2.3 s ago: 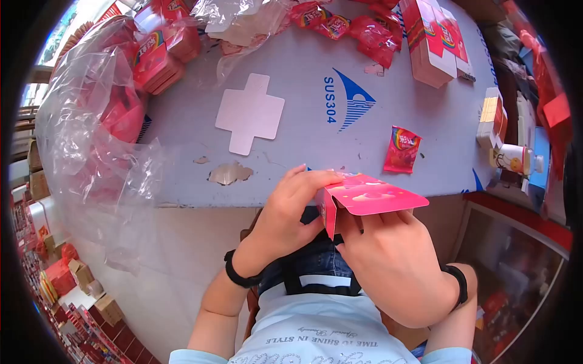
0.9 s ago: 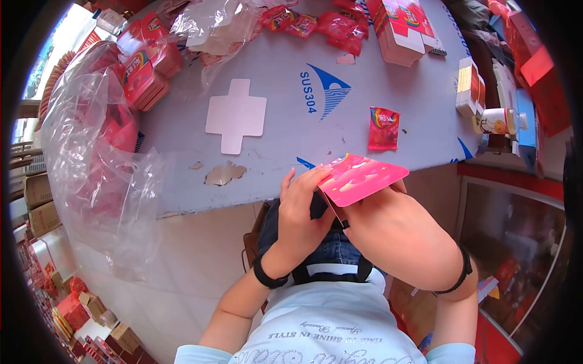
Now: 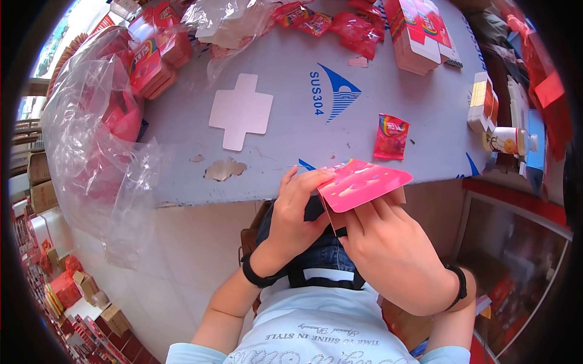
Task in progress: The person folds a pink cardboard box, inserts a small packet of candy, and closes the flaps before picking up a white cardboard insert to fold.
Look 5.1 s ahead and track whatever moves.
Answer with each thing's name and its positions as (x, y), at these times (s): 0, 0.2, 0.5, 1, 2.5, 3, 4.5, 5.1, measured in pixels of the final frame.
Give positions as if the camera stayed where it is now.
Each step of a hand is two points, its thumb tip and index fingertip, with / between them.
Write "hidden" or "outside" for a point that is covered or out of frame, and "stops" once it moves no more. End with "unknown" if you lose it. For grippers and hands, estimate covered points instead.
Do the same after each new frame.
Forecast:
pink Skittles cardboard box: (357, 188) (358, 187) (359, 189) (358, 192) (362, 188) (361, 188) (368, 177) (362, 189)
left hand: (333, 207)/(330, 176) (333, 206)/(329, 173) (332, 207)/(331, 174) (335, 211)/(332, 175) (329, 206)/(333, 171) (328, 205)/(333, 172) (330, 205)/(332, 191) (323, 201)/(331, 185)
right hand: (361, 239)/(359, 214) (360, 237)/(352, 212) (356, 233)/(348, 205) (335, 254)/(347, 226) (359, 228)/(346, 200) (348, 255)/(343, 216) (343, 229)/(323, 181) (409, 130)/(413, 107)

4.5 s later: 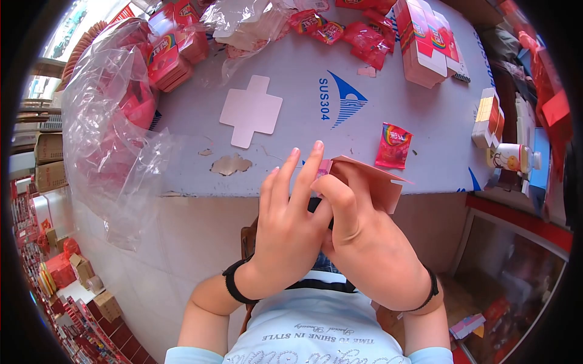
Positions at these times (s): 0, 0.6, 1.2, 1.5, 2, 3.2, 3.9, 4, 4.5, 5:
pink Skittles cardboard box: (364, 180) (359, 193) (359, 190) (357, 187) (354, 187) (349, 181) (352, 173) (350, 170) (353, 168) (360, 155)
small red candy packet: (394, 147) (394, 147) (443, 266) (365, 200) (355, 189) hidden hidden hidden hidden hidden
left hand: (326, 205)/(330, 191) (320, 201)/(330, 187) (323, 203)/(332, 185) (322, 204)/(328, 187) (328, 202)/(335, 186) (325, 200)/(329, 191) (321, 197)/(325, 185) (322, 195)/(327, 182) (323, 194)/(331, 184) (324, 186)/(330, 175)
right hand: (337, 229)/(319, 178) (410, 140)/(415, 118) (443, 266)/(467, 243) (392, 228)/(396, 207) (381, 203)/(384, 195) (362, 223)/(357, 203) (364, 219)/(356, 195) (365, 212)/(357, 187) (372, 206)/(364, 191) (367, 197)/(361, 184)

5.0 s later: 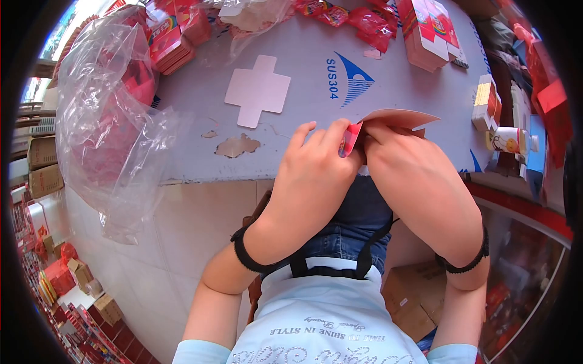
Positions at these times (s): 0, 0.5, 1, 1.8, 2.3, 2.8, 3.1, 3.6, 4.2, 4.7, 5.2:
pink Skittles cardboard box: (378, 127) (381, 133) (381, 139) (387, 153) (392, 162) (381, 165) (380, 162) (381, 162) (390, 167) (397, 160) (394, 165)
left hand: (342, 160)/(348, 149) (339, 162)/(349, 150) (340, 163)/(350, 153) (354, 185)/(366, 166) (357, 183)/(369, 145) (364, 188)/(363, 151) (369, 189)/(363, 152) (368, 185)/(365, 151) (358, 178)/(371, 139) (376, 150)/(391, 136) (382, 157)/(397, 149)
right hand: (388, 169)/(380, 157) (398, 168)/(388, 158) (393, 174)/(382, 159) (405, 198)/(403, 174) (410, 218)/(412, 189) (390, 192)/(394, 163) (388, 183)/(395, 158) (396, 182)/(400, 152) (452, 186)/(445, 156) (424, 177)/(395, 130) (406, 175)/(393, 140)

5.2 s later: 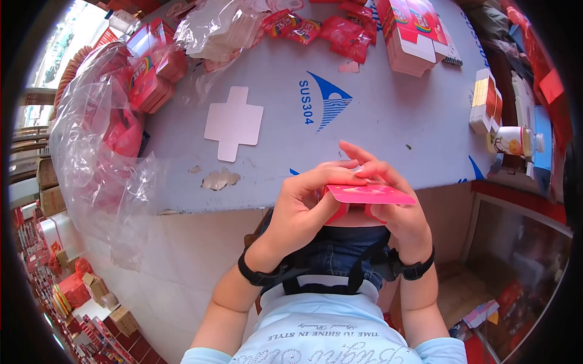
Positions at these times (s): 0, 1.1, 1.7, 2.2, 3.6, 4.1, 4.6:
pink Skittles cardboard box: (359, 201) (361, 209) (356, 207) (356, 206) (359, 181) stops
left hand: (346, 193)/(363, 183) (328, 202)/(347, 201) (344, 207)/(348, 181) (352, 205)/(351, 167) (347, 207)/(358, 174) (345, 213)/(357, 178) (352, 208)/(363, 180)
right hand: (373, 211)/(357, 174) (387, 206)/(380, 206) (381, 212)/(372, 184) (360, 198)/(358, 162) (351, 212)/(361, 176) (349, 206)/(358, 179) (358, 207)/(367, 171)

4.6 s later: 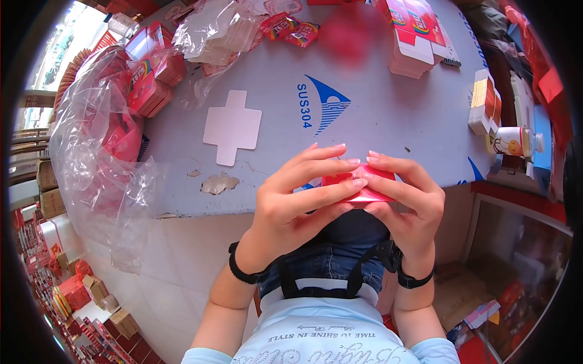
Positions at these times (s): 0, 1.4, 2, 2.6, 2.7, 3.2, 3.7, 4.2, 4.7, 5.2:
pink Skittles cardboard box: (358, 187) (355, 187) (344, 155) outside outside stops
flat pink Skittles carton: (414, 24) (414, 24) (414, 24) (414, 24) (414, 24) (414, 24) (414, 24) (417, 19) (446, 15) (334, 180)
left hand: (350, 212)/(361, 185) (337, 196)/(353, 174) (305, 149)/(296, 117) outside outside outside outside unknown
right hand: (356, 211)/(365, 175) (370, 195)/(366, 163) (416, 190)/(416, 125) outside outside outside (424, 13)/(435, 21) (424, 21)/(425, 25) (456, 24)/(456, 24) (363, 181)/(379, 127)

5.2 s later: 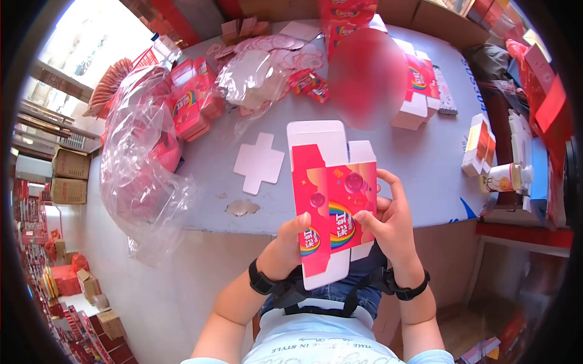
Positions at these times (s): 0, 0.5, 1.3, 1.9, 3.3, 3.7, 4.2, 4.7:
flat pink Skittles carton: (333, 207) (331, 243) (331, 264) (338, 267) (331, 249) (340, 234) (358, 233) (342, 232)
left hand: (305, 216)/(338, 201) (305, 247)/(357, 231) (314, 268)/(356, 253) (332, 286)/(354, 233) (315, 252)/(321, 243) (325, 258)/(329, 248) (329, 265)/(335, 255) (354, 280)/(319, 207)
right hand: (355, 210)/(372, 172) (342, 247)/(367, 202) (348, 273)/(349, 247) (348, 288)/(348, 260) (350, 257)/(355, 239) (357, 247)/(363, 225) (391, 232)/(385, 222) (357, 262)/(362, 236)

